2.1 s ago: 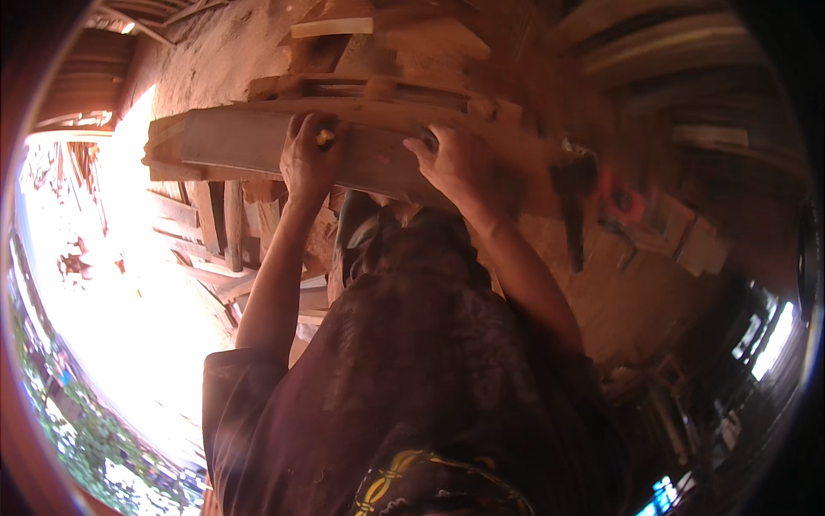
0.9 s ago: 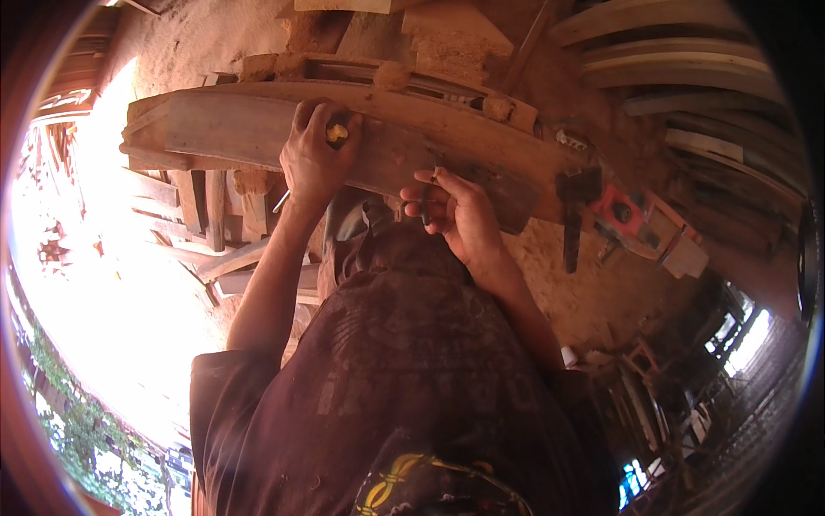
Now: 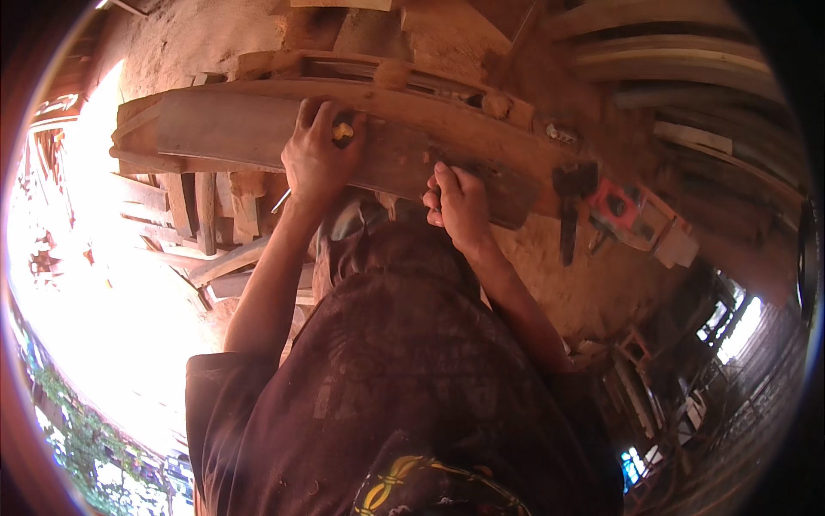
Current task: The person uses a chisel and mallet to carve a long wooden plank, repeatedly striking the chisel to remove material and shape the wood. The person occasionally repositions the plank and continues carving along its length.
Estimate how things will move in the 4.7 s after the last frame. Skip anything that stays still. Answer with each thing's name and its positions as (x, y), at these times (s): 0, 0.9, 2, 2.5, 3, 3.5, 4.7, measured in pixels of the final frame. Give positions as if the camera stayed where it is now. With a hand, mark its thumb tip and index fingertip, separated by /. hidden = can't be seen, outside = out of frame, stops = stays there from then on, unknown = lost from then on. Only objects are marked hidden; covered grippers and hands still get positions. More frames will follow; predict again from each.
long grey-brown wooden plank: (355, 146) (345, 142) (344, 151) (347, 154) (346, 153) (354, 138) (378, 166)
yellow-and-black screwdriver: (338, 135) (356, 121) (336, 126) (327, 123) (327, 122) (328, 108) (414, 260)
dark-handled pliers: (437, 196) (462, 175) (450, 149) (444, 139) (472, 99) (540, 105) (496, 204)
left hand: (362, 116)/(346, 109) (369, 111)/(354, 97) (351, 110)/(333, 102) (343, 105)/(323, 98) (343, 106)/(320, 96) (343, 97)/(321, 87) (441, 256)/(422, 237)
right hand: (440, 160)/(432, 183) (450, 160)/(453, 176) (452, 158)/(464, 143) (437, 149)/(455, 143) (463, 83)/(455, 70) (533, 94)/(519, 88) (487, 209)/(485, 199)

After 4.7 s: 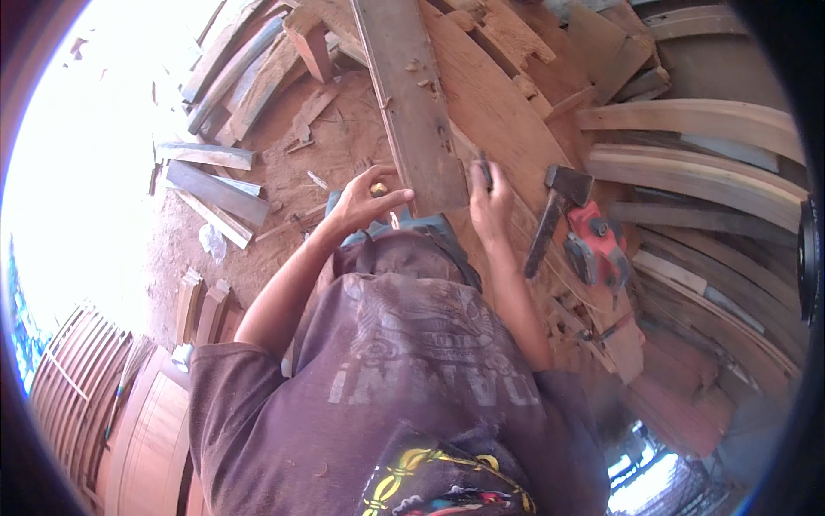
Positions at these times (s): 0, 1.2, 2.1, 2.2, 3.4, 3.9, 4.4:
long grey-brown wooden plank: (404, 80) (394, 51) (345, 51) (342, 46) (383, 80) (359, 83) (369, 68)
yellow-and-black screwdriver: (378, 190) (602, 295) (617, 317) (615, 316) hidden hidden hidden
dark-handled pliers: (485, 172) (595, 306) (592, 317) (592, 316) hidden hidden hidden
hatchet with dark wooden handle: (553, 213) (553, 213) (553, 213) (553, 213) (556, 208) (425, 205) (367, 32)
left hand: (407, 193)/(396, 177) (407, 144)/(404, 139) (348, 141)/(314, 126) (341, 141)/(296, 123) (374, 193)/(374, 182) (313, 209)/(329, 195) (321, 215)/(326, 207)
right hand: (476, 167)/(476, 167) (595, 293)/(590, 288) (608, 317)/(604, 324) (606, 316)/(601, 320) (530, 210)/(543, 203) (448, 204)/(456, 188) (393, 46)/(407, 25)

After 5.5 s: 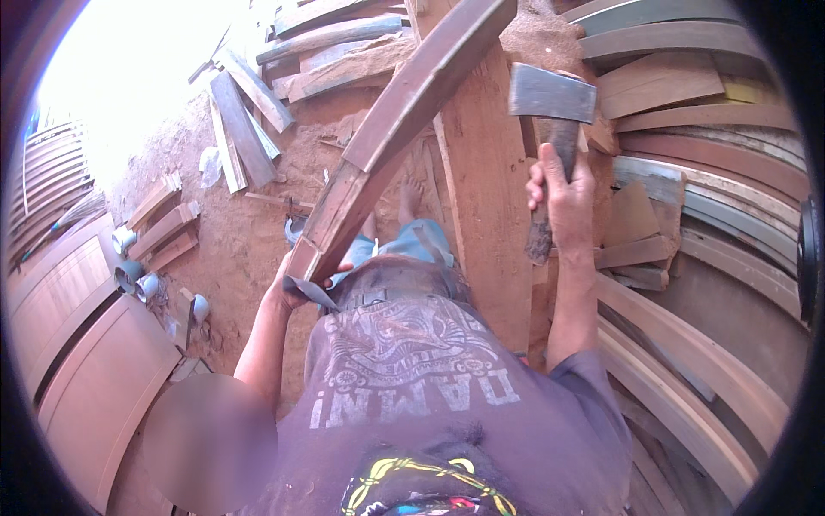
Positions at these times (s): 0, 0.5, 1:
long grey-brown wooden plank: (397, 119) (385, 124) (377, 123)
hatchet with dark wooden handle: (556, 142) (456, 157) (457, 146)
left hand: (304, 236)/(331, 238) (307, 225)/(330, 221) (258, 228)/(304, 209)
right hand: (543, 145)/(542, 159) (428, 165)/(437, 178) (418, 162)/(430, 171)

